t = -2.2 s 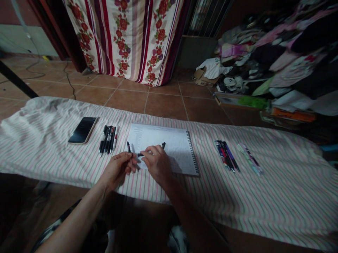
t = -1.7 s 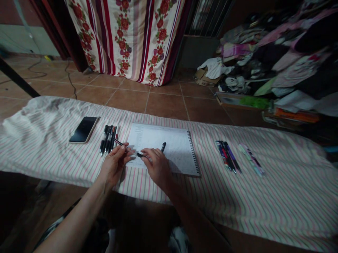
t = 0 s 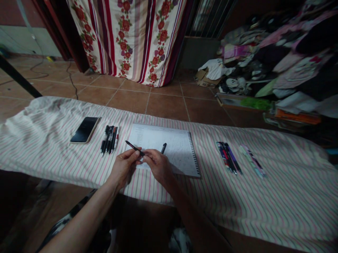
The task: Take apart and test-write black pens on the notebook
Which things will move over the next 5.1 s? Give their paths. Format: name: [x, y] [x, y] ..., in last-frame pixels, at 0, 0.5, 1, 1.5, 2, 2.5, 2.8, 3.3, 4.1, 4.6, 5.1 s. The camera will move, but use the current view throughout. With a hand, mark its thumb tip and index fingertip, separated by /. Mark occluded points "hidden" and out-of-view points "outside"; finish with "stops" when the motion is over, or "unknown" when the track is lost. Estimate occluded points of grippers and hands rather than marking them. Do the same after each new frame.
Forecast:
black pen front section with refill: [135, 148] [137, 148] [137, 148] [138, 148] [139, 147] [141, 149] [141, 149] [142, 150] [142, 148] [142, 149] [144, 144]
left hand: [141, 153]/[141, 149] [137, 145]/[142, 149] [140, 148]/[139, 147] [137, 145]/[138, 147] [138, 145]/[139, 146] [141, 147]/[142, 150] [141, 147]/[142, 150] [143, 148]/[143, 153] [143, 146]/[143, 151] [143, 148]/[143, 150] [148, 147]/[147, 147]
right hand: [144, 158]/[141, 153] [147, 157]/[143, 153] [148, 157]/[144, 153] [149, 157]/[147, 153] [150, 155]/[149, 152] [151, 154]/[148, 154] [151, 153]/[149, 154] [149, 155]/[148, 157] [152, 155]/[151, 152] [150, 157]/[148, 154] [152, 155]/[148, 161]

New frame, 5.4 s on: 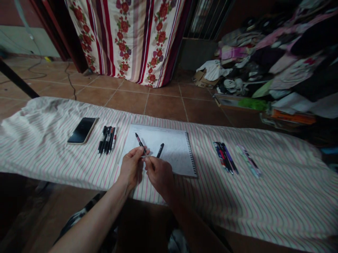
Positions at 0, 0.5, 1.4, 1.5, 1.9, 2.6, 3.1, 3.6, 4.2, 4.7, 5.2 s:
black pen front section with refill: [141, 144] [136, 139] [145, 144] [145, 144] [146, 143] [141, 145] [137, 147] [137, 145] [142, 148] stops
left hand: [146, 148]/[146, 149] [136, 143]/[138, 143] [147, 147]/[149, 148] [149, 148]/[151, 148] [150, 149]/[150, 145] [139, 142]/[142, 141] [135, 144]/[137, 141] [135, 143]/[137, 141] [141, 146]/[144, 145] stops
right hand: [147, 158]/[146, 167] [147, 160]/[146, 169] [148, 156]/[145, 165] [148, 155]/[145, 165] [149, 155]/[146, 165] [146, 157]/[143, 167] [146, 159]/[141, 159] [146, 159]/[145, 161] [147, 159]/[143, 165] stops

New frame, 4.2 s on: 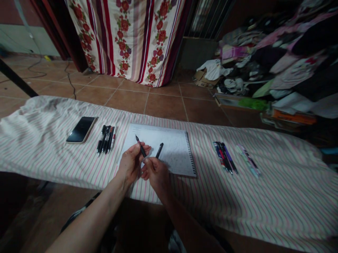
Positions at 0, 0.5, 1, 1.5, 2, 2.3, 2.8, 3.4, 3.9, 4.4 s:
black pen front section with refill: [142, 148] [141, 147] [142, 147] [140, 147] [142, 147] [142, 148] [143, 148] [146, 150] [147, 149] [148, 152]
left hand: [140, 146]/[143, 145] [139, 145]/[142, 144] [140, 144]/[143, 145] [139, 145]/[142, 144] [142, 145]/[144, 144] [143, 144]/[145, 145] [145, 148]/[148, 149] [147, 151]/[150, 150] [148, 151]/[151, 150] [149, 156]/[152, 152]
right hand: [146, 158]/[142, 164] [146, 157]/[142, 164] [145, 158]/[141, 162] [146, 157]/[143, 158] [147, 157]/[147, 158] [146, 158]/[142, 160] [144, 156]/[144, 159] [147, 158]/[145, 159] [157, 148]/[154, 144] [150, 150]/[145, 150]

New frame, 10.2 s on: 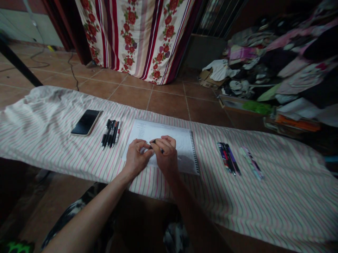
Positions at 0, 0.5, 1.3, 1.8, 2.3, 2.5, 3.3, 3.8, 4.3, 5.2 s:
black pen front section with refill: [151, 146] [151, 147] [150, 146] [152, 147] [152, 144] [153, 145] [151, 141] [151, 142] [148, 143] [140, 142]
left hand: [151, 150]/[151, 149] [153, 152]/[154, 147] [153, 148]/[151, 150] [147, 150]/[151, 144] [152, 148]/[154, 147] [153, 149]/[153, 148] [150, 147]/[152, 145] [150, 148]/[150, 145] [151, 148]/[149, 145] [146, 145]/[143, 144]
right hand: [154, 143]/[150, 147] [153, 142]/[151, 146] [153, 143]/[149, 147] [154, 142]/[153, 144] [155, 143]/[152, 145] [155, 143]/[152, 146] [152, 143]/[147, 140] [156, 142]/[153, 137] [169, 141]/[168, 136] [161, 147]/[163, 141]

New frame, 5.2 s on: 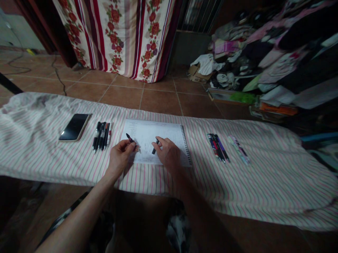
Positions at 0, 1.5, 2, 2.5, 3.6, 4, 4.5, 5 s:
black pen front section with refill: [132, 141] [130, 139] [128, 137] [126, 137] stops
black pen rear barrel: [156, 147] [160, 141] [157, 143] [154, 144] stops
left hand: [137, 144]/[135, 143] [135, 141]/[133, 143] [132, 139]/[129, 140] [130, 138]/[127, 140] stops
right hand: [154, 144]/[156, 138] [161, 139]/[165, 130] [158, 140]/[163, 136] [156, 142]/[162, 139] [156, 141]/[162, 140] [155, 141]/[161, 140] [155, 141]/[160, 139] [155, 141]/[158, 140]

